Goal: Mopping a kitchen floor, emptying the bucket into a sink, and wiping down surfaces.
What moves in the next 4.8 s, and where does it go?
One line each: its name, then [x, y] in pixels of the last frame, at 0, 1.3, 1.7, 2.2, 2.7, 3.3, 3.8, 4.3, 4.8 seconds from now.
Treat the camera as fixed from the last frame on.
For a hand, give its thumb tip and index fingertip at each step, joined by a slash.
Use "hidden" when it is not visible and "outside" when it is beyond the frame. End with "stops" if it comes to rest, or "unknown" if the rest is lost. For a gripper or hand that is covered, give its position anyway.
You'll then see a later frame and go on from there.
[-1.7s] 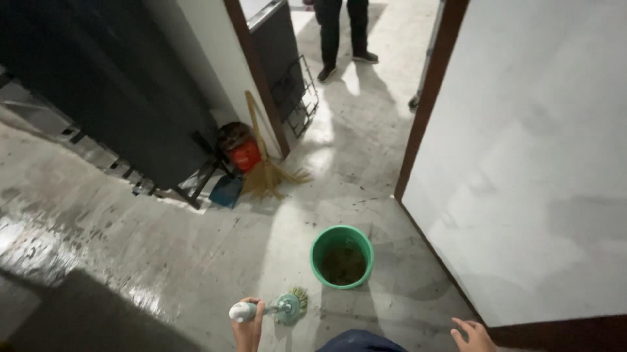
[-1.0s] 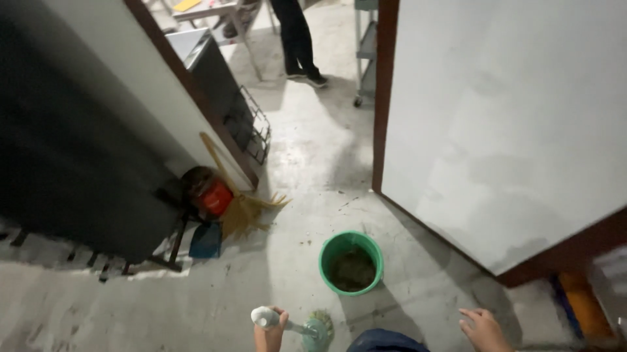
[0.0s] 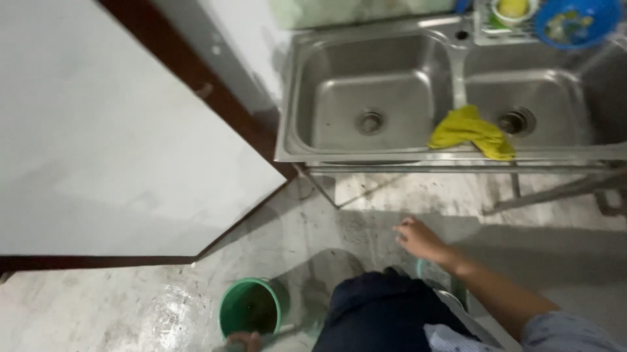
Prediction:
teal-handled spin mop: [274, 338] [313, 271] [311, 255] [293, 262] [236, 273] [246, 241] [259, 241] stops
yellow cleaning cloth: [470, 132] [451, 51] [451, 73] [413, 143] [283, 144] [294, 61] [393, 42] [378, 37] [291, 54]
left hand: [262, 339]/[253, 342] [303, 303]/[293, 301] [307, 278]/[299, 274] [293, 276]/[284, 272] [240, 282]/[231, 282] [247, 244]/[240, 245] [247, 248]/[240, 251] [251, 246]/[245, 247] [259, 245]/[253, 247]
right hand: [398, 241]/[395, 231] [447, 48]/[459, 43] [453, 87]/[453, 86] [413, 151]/[413, 144] [295, 160]/[288, 154] [289, 57]/[291, 57] [397, 47]/[400, 44] [385, 36]/[393, 24] [289, 67]/[285, 60]

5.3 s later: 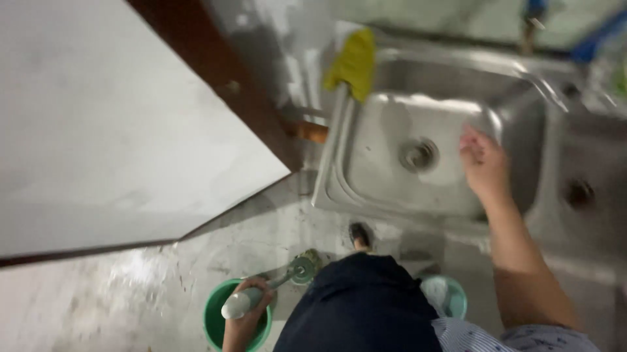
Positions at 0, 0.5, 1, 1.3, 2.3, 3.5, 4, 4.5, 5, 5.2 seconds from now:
teal-handled spin mop: [273, 285] [278, 330] [261, 300] [274, 296] [305, 100] [294, 101] stops
green plastic bucket: [237, 316] [237, 316] [237, 316] [237, 316] [237, 316] [237, 316] [237, 316] [241, 308] [271, 312] [325, 323]
left hand: [272, 294]/[265, 290] [277, 351]/[273, 345] [251, 294]/[242, 289] [264, 278]/[249, 277] [309, 48]/[285, 41] outside outside outside outside outside
right hand: [461, 149]/[463, 128] outside outside outside [551, 351]/[573, 345] [372, 303]/[369, 287] [300, 317]/[305, 308] [276, 310]/[284, 308] [304, 322]/[313, 320] [356, 344]/[358, 348]

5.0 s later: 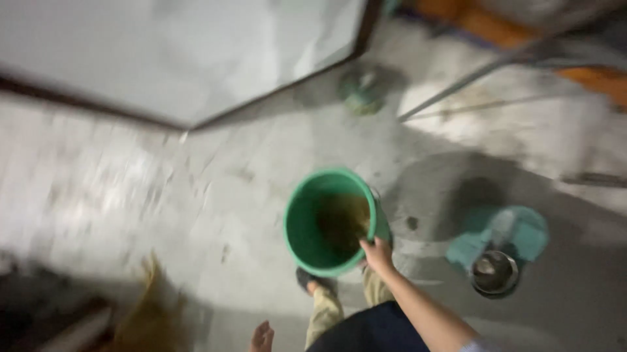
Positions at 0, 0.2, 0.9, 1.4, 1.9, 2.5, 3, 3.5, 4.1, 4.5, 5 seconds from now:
green plastic bucket: [331, 222] [429, 241] hidden hidden hidden hidden hidden hidden outside outside outside
left hand: [273, 323]/[268, 317] [299, 294]/[294, 283] outside outside outside outside outside outside outside outside outside
right hand: [362, 240]/[370, 240] [444, 270]/[438, 275] outside unknown

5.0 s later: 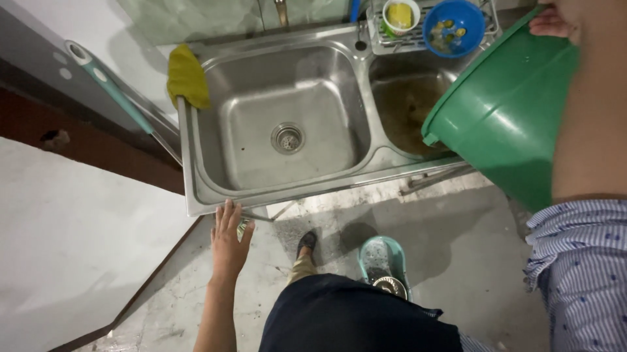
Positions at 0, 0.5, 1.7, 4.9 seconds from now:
green plastic bucket: [509, 112] [523, 124] [543, 277] [305, 201]
left hand: [253, 224]/[239, 204] [256, 224]/[241, 204] [247, 334]/[232, 325] outside
right hand: outside/[544, 8] [562, 2]/[564, 13] [595, 242]/[584, 247] unknown

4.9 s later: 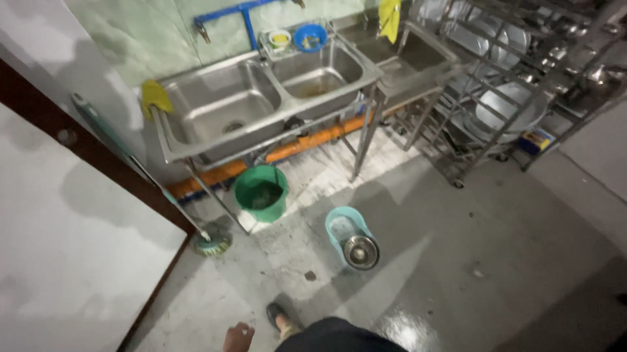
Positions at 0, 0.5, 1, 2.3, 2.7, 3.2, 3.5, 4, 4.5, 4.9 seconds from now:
left hand: [258, 323]/[250, 320] [251, 336]/[244, 332] [252, 342]/[244, 338] outside/[240, 351] outside [220, 342]/[215, 344] [215, 320]/[210, 322] [212, 312]/[208, 315] [216, 301]/[213, 305] [210, 256]/[209, 259]

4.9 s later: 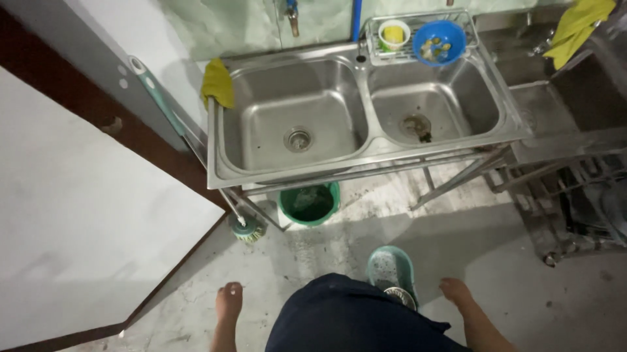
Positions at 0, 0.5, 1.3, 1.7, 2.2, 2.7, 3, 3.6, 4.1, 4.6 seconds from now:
blue bowl with scraps: [439, 43] [439, 43] [439, 43] [439, 43] [439, 43] [439, 43] [439, 43] [449, 40] [465, 24] [463, 31]
left hand: [238, 282]/[236, 281] [219, 213]/[216, 210] [232, 150]/[225, 141] [233, 150]/[229, 143] [236, 147]/[232, 139] [231, 146]/[224, 138] [229, 147]/[222, 140] [230, 153]/[222, 146] [226, 159]/[218, 157] [219, 177]/[212, 179]
right hand: [443, 288]/[438, 282] [451, 292]/[451, 289] [431, 278]/[433, 273] [428, 300]/[425, 293] [440, 227]/[445, 223] outside outside [462, 58]/[473, 58] [474, 37]/[487, 33] [463, 54]/[487, 49]

